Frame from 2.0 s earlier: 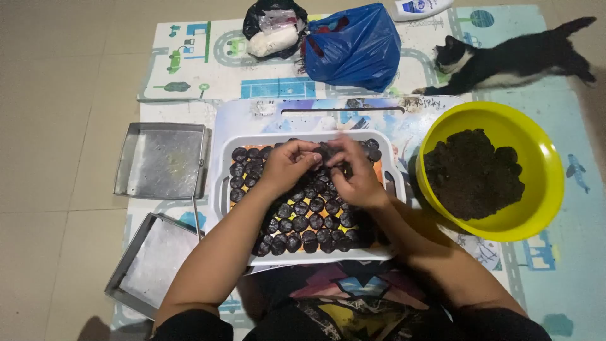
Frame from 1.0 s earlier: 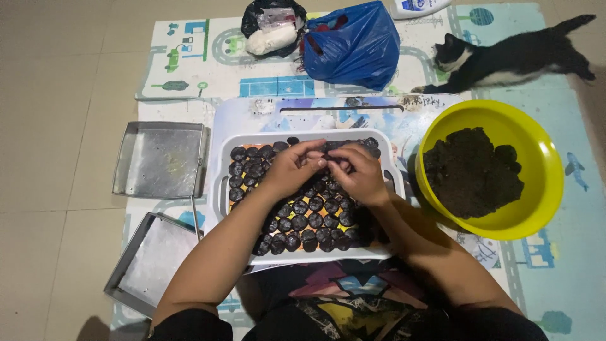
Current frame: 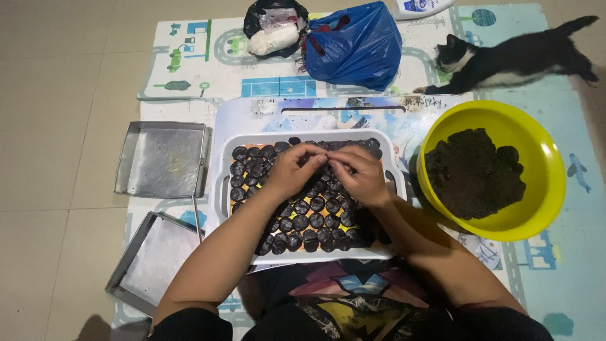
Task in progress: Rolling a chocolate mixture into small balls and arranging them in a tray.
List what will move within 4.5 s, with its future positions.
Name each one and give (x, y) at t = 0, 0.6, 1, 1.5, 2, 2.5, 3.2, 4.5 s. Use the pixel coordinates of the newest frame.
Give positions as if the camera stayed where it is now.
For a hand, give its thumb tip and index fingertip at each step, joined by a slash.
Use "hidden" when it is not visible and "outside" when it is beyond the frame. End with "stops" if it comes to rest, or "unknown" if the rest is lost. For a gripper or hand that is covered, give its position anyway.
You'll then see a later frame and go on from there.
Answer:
right hand: (332, 160)/(328, 152) (332, 163)/(331, 153) (332, 167)/(334, 151) (334, 160)/(333, 154) (334, 158)/(328, 150) (328, 168)/(333, 148) (335, 163)/(340, 150) (333, 165)/(342, 138)

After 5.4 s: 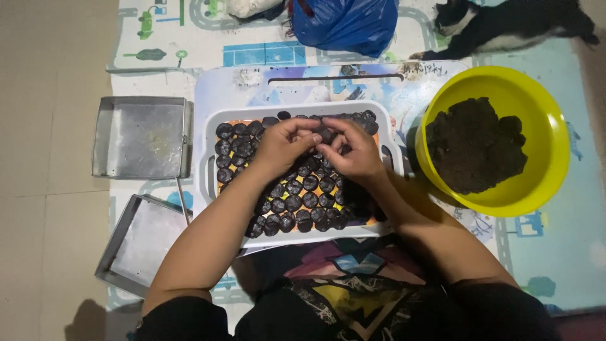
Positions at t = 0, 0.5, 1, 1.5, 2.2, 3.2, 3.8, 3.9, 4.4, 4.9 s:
small dark chocolate ball: (323, 135) (353, 161) (360, 168) (365, 167) (373, 166) stops
left hand: (316, 140)/(316, 122) (333, 173)/(332, 125) (336, 177)/(329, 130) (337, 178)/(331, 132) (342, 182)/(342, 139) stops
right hand: (321, 148)/(326, 120) (347, 167)/(352, 150) (354, 170)/(360, 161) (357, 154)/(366, 128) (462, 161)/(450, 131) (435, 143)/(428, 129) (428, 143)/(428, 120) (427, 143)/(426, 119) (440, 146)/(429, 136) (442, 158)/(427, 148)

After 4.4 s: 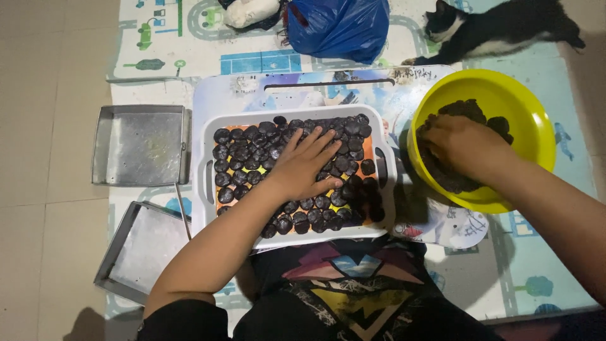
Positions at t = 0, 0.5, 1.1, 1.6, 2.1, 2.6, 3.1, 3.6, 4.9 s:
right hand: (430, 147)/(420, 137) (433, 158)/(419, 149) (436, 163)/(434, 153) (444, 168)/(426, 157) (458, 175)/(440, 155) (431, 165)/(421, 143) (429, 165)/(429, 153) (435, 169)/(433, 157) (521, 149)/(504, 155)

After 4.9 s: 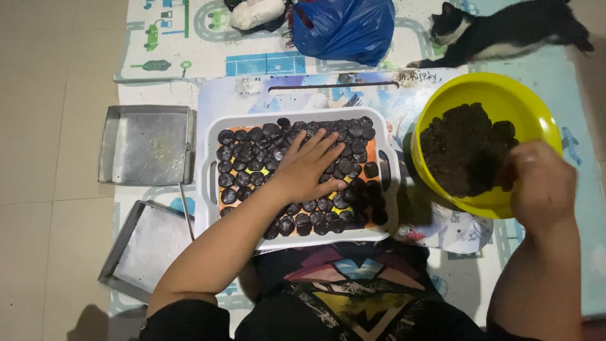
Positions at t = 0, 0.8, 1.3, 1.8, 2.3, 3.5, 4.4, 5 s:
small dark chocolate ball: (507, 174) hidden hidden (332, 155) (324, 151) hidden hidden hidden
left hand: (343, 184)/(342, 144) (324, 160)/(324, 117) (341, 171)/(338, 124) (340, 159)/(343, 140) (329, 153)/(325, 141) (307, 155)/(317, 159) (262, 155)/(330, 137) (265, 165)/(323, 186)
right hand: (529, 154)/(511, 160) (336, 144)/(336, 125) (356, 142)/(356, 166) (343, 154)/(328, 123) (340, 153)/(328, 136) (451, 165)/(485, 120) (285, 250)/(265, 190) (271, 198)/(275, 123)

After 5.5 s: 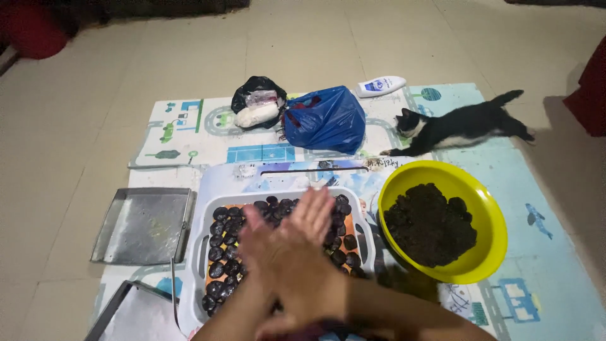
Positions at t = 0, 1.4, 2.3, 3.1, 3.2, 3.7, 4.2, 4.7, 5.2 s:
small dark chocolate ball: hidden hidden hidden hidden hidden (299, 200) (313, 206) (311, 207) (314, 199)
left hand: (244, 214)/(313, 187) (242, 221)/(303, 201) (311, 224)/(339, 212) (255, 203)/(318, 184) (232, 213)/(288, 184) (302, 200)/(294, 178) (307, 200)/(311, 194) stops
right hand: (257, 335)/(236, 238) (259, 312)/(240, 227) (237, 316)/(221, 235) (241, 328)/(215, 261) (264, 288)/(239, 208) (295, 222)/(300, 185) (306, 211)/(310, 194) (308, 209)/(306, 192) (315, 204)/(311, 188)

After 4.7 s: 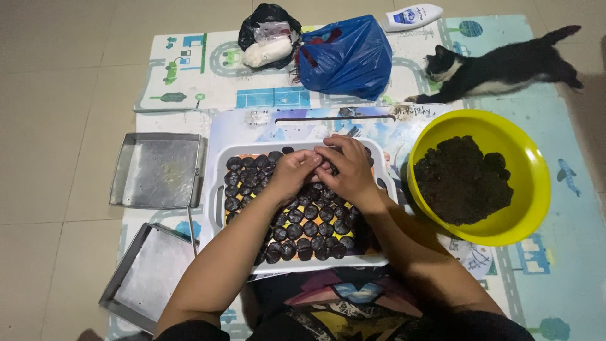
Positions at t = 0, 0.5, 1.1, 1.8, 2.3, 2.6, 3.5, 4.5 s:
right hand: (317, 166)/(316, 148) (325, 161)/(321, 143) (326, 156)/(326, 150) (328, 157)/(327, 142) (326, 160)/(326, 152) (325, 162)/(326, 148) (328, 159)/(329, 148) (327, 160)/(326, 144)

